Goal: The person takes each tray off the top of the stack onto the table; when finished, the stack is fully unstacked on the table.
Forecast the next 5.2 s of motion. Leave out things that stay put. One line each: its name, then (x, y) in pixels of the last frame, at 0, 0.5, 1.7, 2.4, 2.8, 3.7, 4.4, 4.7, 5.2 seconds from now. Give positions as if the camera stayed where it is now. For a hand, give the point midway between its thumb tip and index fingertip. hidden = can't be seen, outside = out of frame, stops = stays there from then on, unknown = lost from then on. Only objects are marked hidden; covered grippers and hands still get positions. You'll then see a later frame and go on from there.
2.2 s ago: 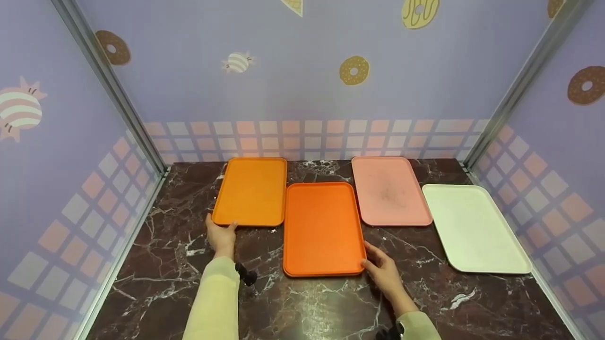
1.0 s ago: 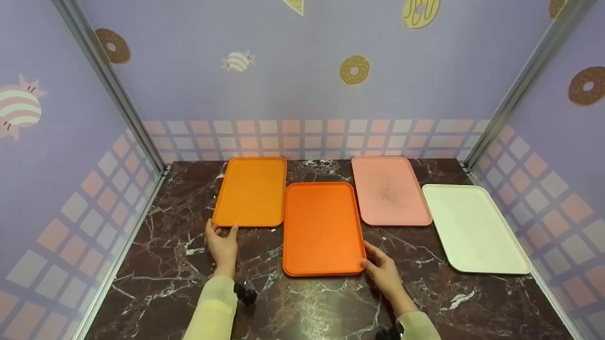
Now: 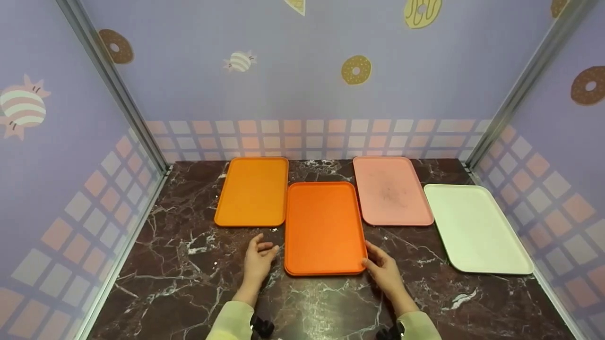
red-orange plastic tray: (324, 229) (324, 229) (324, 227) (318, 229) (314, 231) (307, 232) (306, 233) (305, 233) (302, 231)
left hand: (266, 236) (278, 240) (284, 246) (274, 244) (275, 254) (268, 256) (266, 257) (265, 256) (261, 257)

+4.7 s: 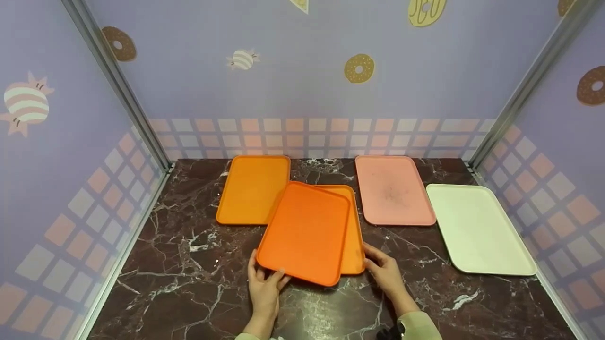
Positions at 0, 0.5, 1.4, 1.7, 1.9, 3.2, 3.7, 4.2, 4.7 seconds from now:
red-orange plastic tray: (306, 231) (303, 230) (273, 220) (260, 219) (250, 220) (172, 239) (168, 243) stops
left hand: (266, 254) (262, 255) (230, 252) (218, 254) (210, 256) (129, 279) (122, 282) (117, 288) (118, 289)

